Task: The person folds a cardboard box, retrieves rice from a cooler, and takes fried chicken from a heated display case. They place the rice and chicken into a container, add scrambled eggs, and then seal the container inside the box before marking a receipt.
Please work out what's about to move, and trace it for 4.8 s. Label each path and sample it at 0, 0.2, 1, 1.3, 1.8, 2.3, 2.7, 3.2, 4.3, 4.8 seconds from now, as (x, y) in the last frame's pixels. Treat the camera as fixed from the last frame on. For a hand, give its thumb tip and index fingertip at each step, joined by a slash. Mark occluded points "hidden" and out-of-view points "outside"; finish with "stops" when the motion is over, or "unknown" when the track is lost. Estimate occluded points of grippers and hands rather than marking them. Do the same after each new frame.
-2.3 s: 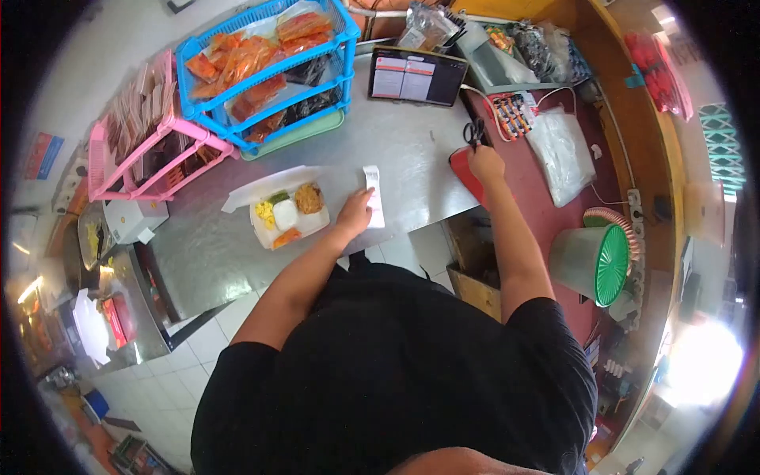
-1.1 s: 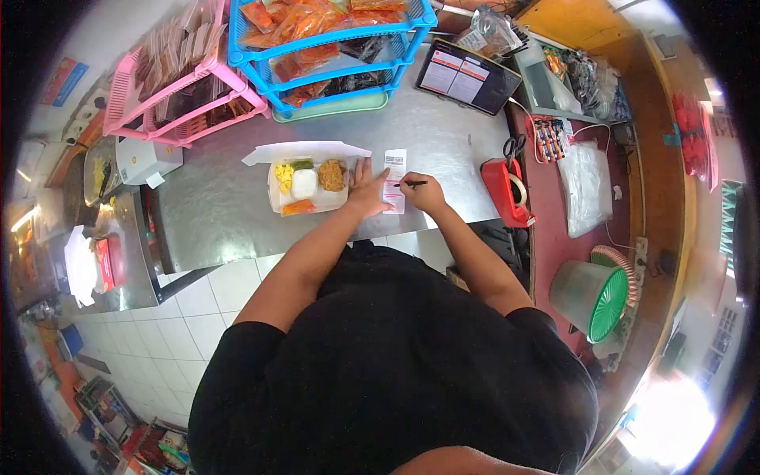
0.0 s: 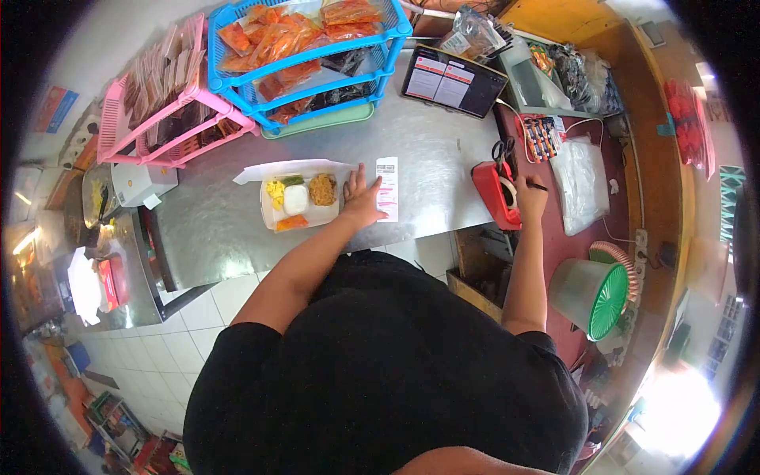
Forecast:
white paper receipt: (387, 189) (383, 183) (369, 158) (363, 149) stops
black marker pen: (536, 185) (518, 178) hidden hidden hidden hidden hidden hidden hidden hidden
right hand: (517, 175)/(519, 176) (504, 172)/(506, 175) (332, 172)/(335, 156) (320, 168)/(318, 160) (333, 179)/(336, 166) (316, 236)/(336, 201) (310, 245)/(322, 203) (305, 220)/(312, 196) (311, 250)/(312, 216) (313, 246)/(313, 217)

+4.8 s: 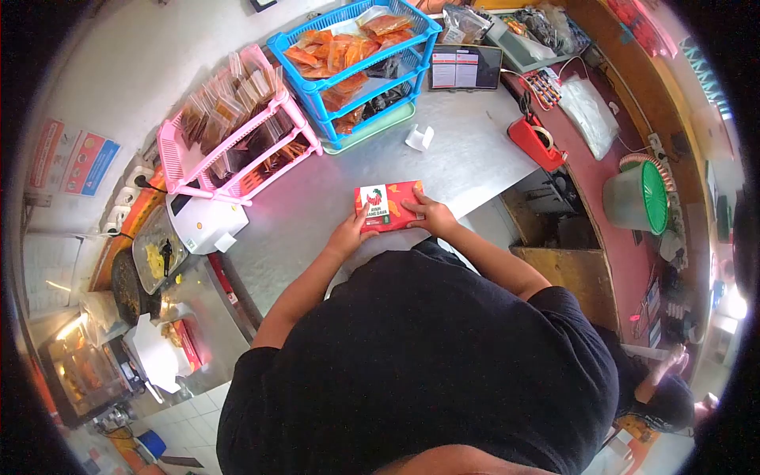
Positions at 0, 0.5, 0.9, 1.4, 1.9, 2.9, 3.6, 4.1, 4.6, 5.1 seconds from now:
red cardboard meal box: (389, 207) (389, 207) (389, 204) (390, 204) (425, 191) (478, 157) (480, 159) (483, 173) stops
white paper receipt: (418, 138) (418, 138) (418, 138) (418, 138) (418, 138) (418, 138) (418, 138) (418, 138) (428, 143) (493, 173)
left hand: (378, 233)/(367, 202) (388, 234)/(390, 205) (385, 228)/(395, 210) (382, 226)/(393, 210) (418, 212)/(427, 193) (485, 173)/(480, 150) (486, 176)/(489, 157) (483, 185)/(475, 164) (422, 136)/(398, 138) (492, 181)/(486, 166)
right hand: (411, 229)/(403, 202) (409, 226)/(404, 202) (411, 229)/(403, 204) (437, 206)/(432, 196) (553, 144)/(553, 144) (494, 160)/(496, 160) (548, 147)/(550, 143) (553, 146)/(552, 144) (567, 159)/(569, 161) (557, 149)/(553, 150)

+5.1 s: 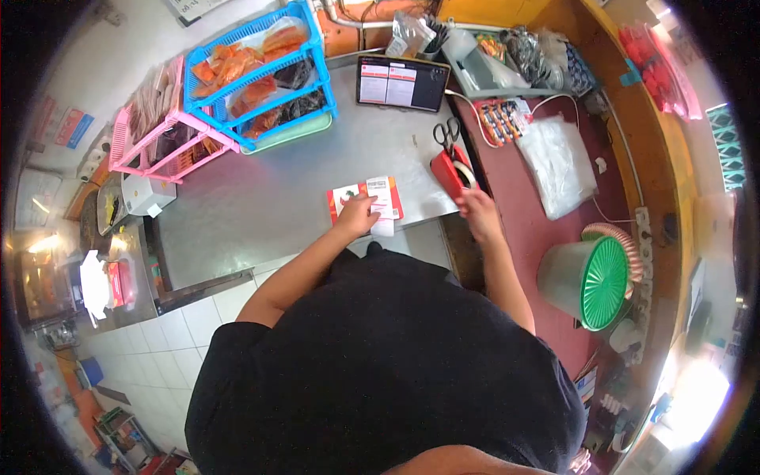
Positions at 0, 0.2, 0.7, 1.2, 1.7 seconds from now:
red cardboard meal box: (365, 203) (365, 203) (365, 203) (362, 204) (307, 146)
white paper receipt: (380, 205) (380, 204) (379, 202) (378, 199) (319, 141)
left hand: (376, 213)/(375, 196) (374, 217)/(370, 190) (372, 214)/(367, 187) (329, 214)/(324, 191) (201, 416)/(212, 383)
right hand: (466, 194)/(462, 195) (397, 206)/(398, 209) (383, 205)/(400, 198) (379, 227)/(370, 200) (315, 182)/(305, 154)

